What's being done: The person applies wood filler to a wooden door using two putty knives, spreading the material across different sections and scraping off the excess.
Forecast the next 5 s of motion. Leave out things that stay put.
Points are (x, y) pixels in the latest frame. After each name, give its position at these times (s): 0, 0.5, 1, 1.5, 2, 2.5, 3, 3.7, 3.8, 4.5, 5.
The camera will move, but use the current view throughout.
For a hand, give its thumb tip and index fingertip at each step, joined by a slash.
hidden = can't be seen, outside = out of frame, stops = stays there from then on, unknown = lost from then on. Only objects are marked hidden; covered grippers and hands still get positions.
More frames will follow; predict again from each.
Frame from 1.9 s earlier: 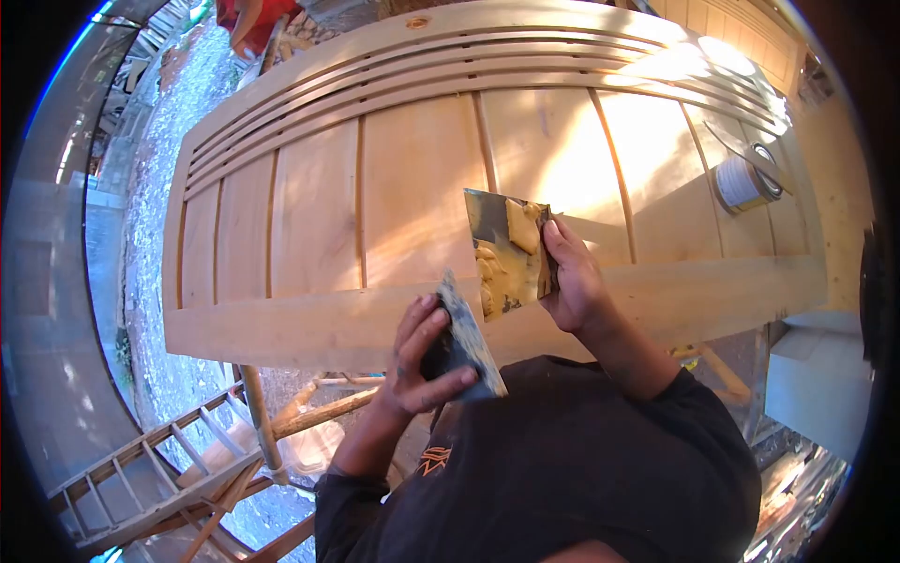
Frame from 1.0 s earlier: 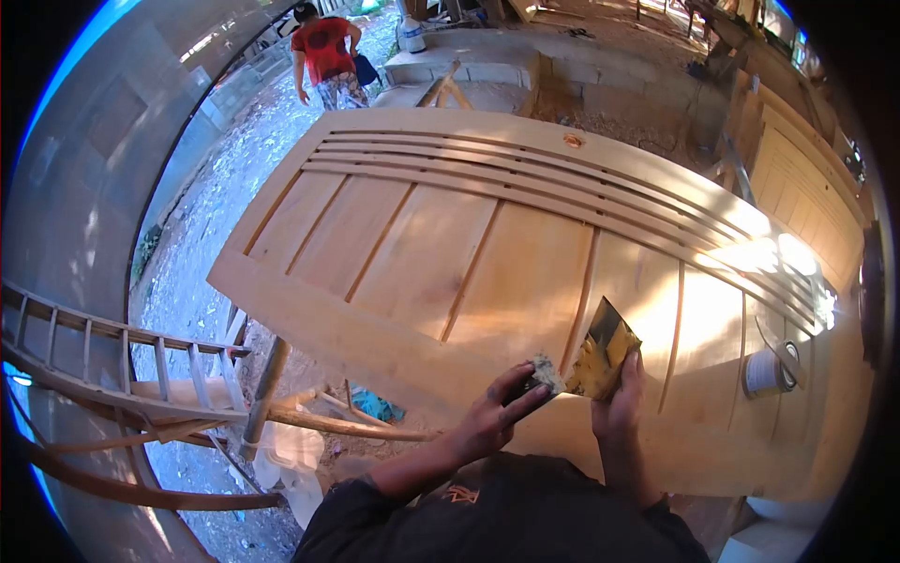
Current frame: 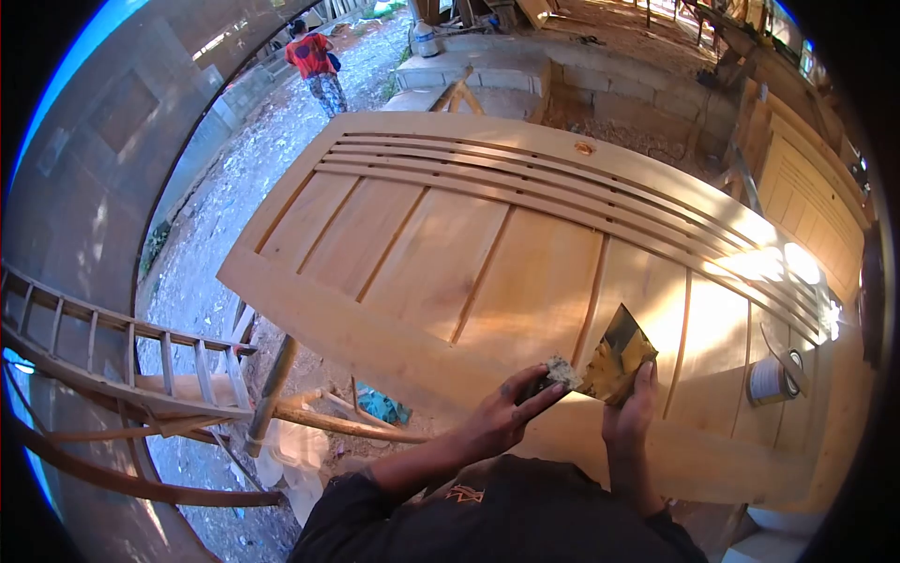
dark metal putty scraper blade: (554, 377) (566, 394) (553, 361) (479, 368) (486, 373) (512, 363) (483, 331) (457, 297) (463, 315) (469, 296) (473, 314)
wide putty blade loaded with yellow filler: (617, 358) (613, 356) (616, 356) (610, 363) (581, 354) (580, 356) (627, 318) stops
left hand: (530, 407)/(562, 390) (542, 416)/(581, 408) (523, 393)/(568, 371) (466, 384)/(489, 353) (467, 391)/(501, 367) (500, 383)/(536, 379) (461, 335)/(495, 324) (443, 303)/(470, 290) (443, 319)/(473, 307) (461, 305)/(485, 299) (462, 330)/(492, 322)
right hand: (650, 362)/(636, 342) (646, 361)/(632, 341) (648, 364)/(634, 343) (648, 366)/(632, 347) (620, 353)/(605, 340) (615, 357)/(599, 352) (657, 327)/(648, 315) stops

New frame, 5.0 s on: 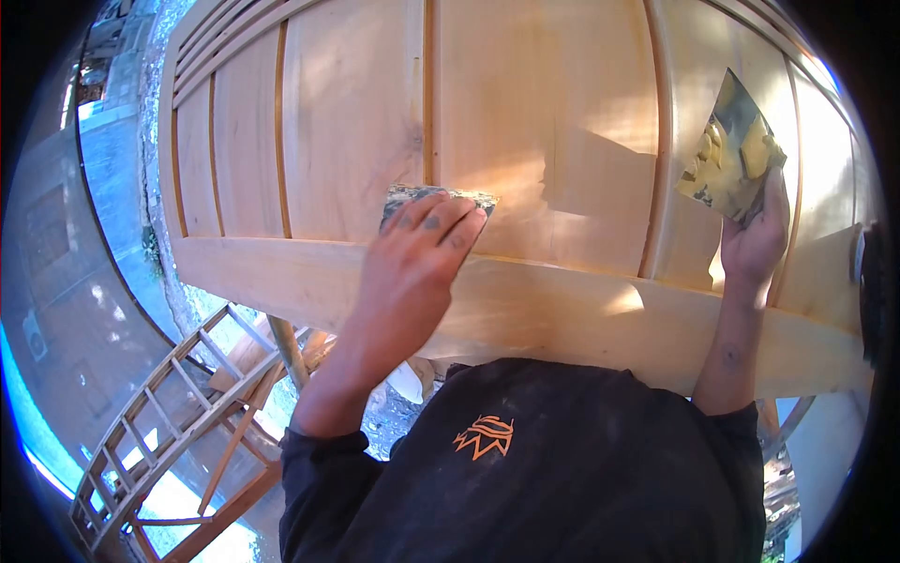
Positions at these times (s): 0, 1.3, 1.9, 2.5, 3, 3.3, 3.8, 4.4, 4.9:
dark metal putty scraper blade: (437, 211) (495, 208) (393, 190) (357, 207) (560, 50) outside outside (634, 2) (638, 99)
left hand: (431, 251)/(481, 212) (489, 261)/(516, 251) (405, 261)/(425, 245) (326, 248)/(373, 175) (523, 78)/(593, 27) outside outside outside (604, 81)/(644, 96)

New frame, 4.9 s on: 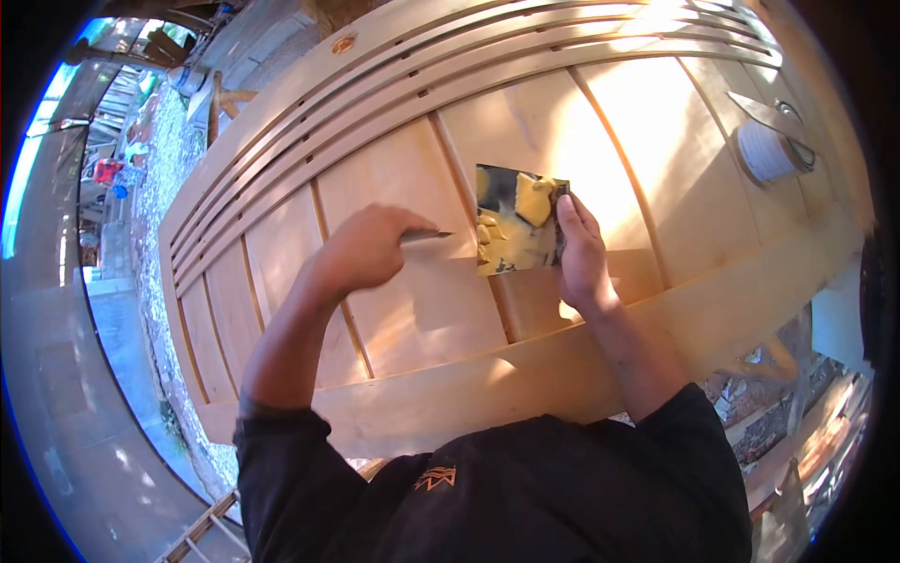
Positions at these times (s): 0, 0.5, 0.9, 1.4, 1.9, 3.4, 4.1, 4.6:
dark metal putty scraper blade: (425, 235) (406, 360) (406, 414) (436, 373) (477, 293) (428, 297) (446, 278) (359, 328)
wide putty blade loaded with yellow filler: (517, 220) (470, 306) (485, 363) (524, 323) (537, 313) (628, 337) stops
left hand: (394, 242)/(431, 229) (411, 387)/(433, 384) (415, 430)/(428, 435) (401, 410)/(454, 374) (477, 333)/(516, 321) (394, 304)/(444, 295) (417, 275)/(461, 270) (348, 352)/(374, 357)
right hand: (565, 196)/(535, 190) (520, 274)/(485, 265) (533, 339)/(493, 325) (576, 290)/(547, 290) (572, 272)/(545, 281) (668, 350)/(664, 322) stops

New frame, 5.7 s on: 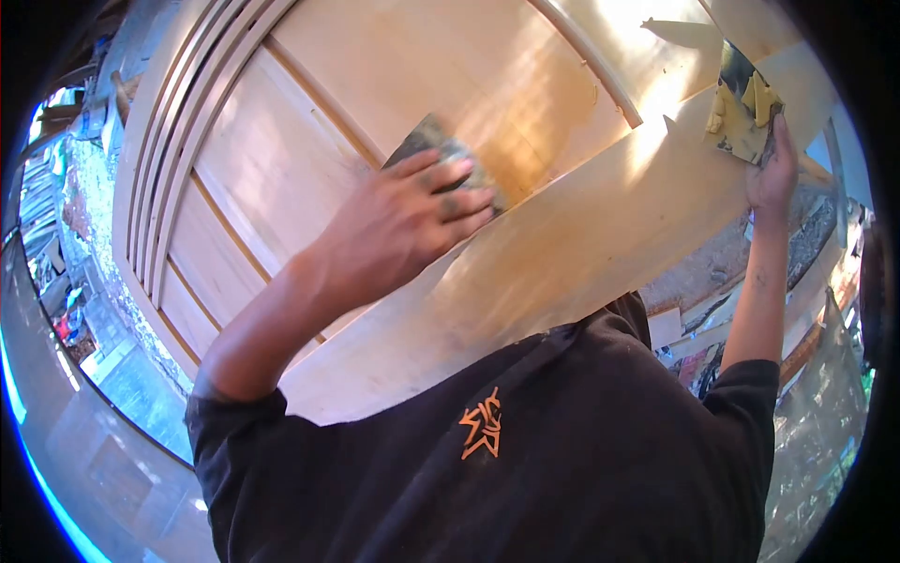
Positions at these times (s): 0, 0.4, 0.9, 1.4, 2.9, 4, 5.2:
dark metal putty scraper blade: (442, 169) (430, 169) (402, 143) (543, 114) (642, 55) (586, 93) (561, 80)
left hand: (451, 229)/(485, 209) (433, 235)/(468, 214) (411, 197)/(454, 181) (503, 118)/(552, 115) (658, 28)/(660, 69) (591, 139)/(622, 121) (571, 120)/(598, 96)

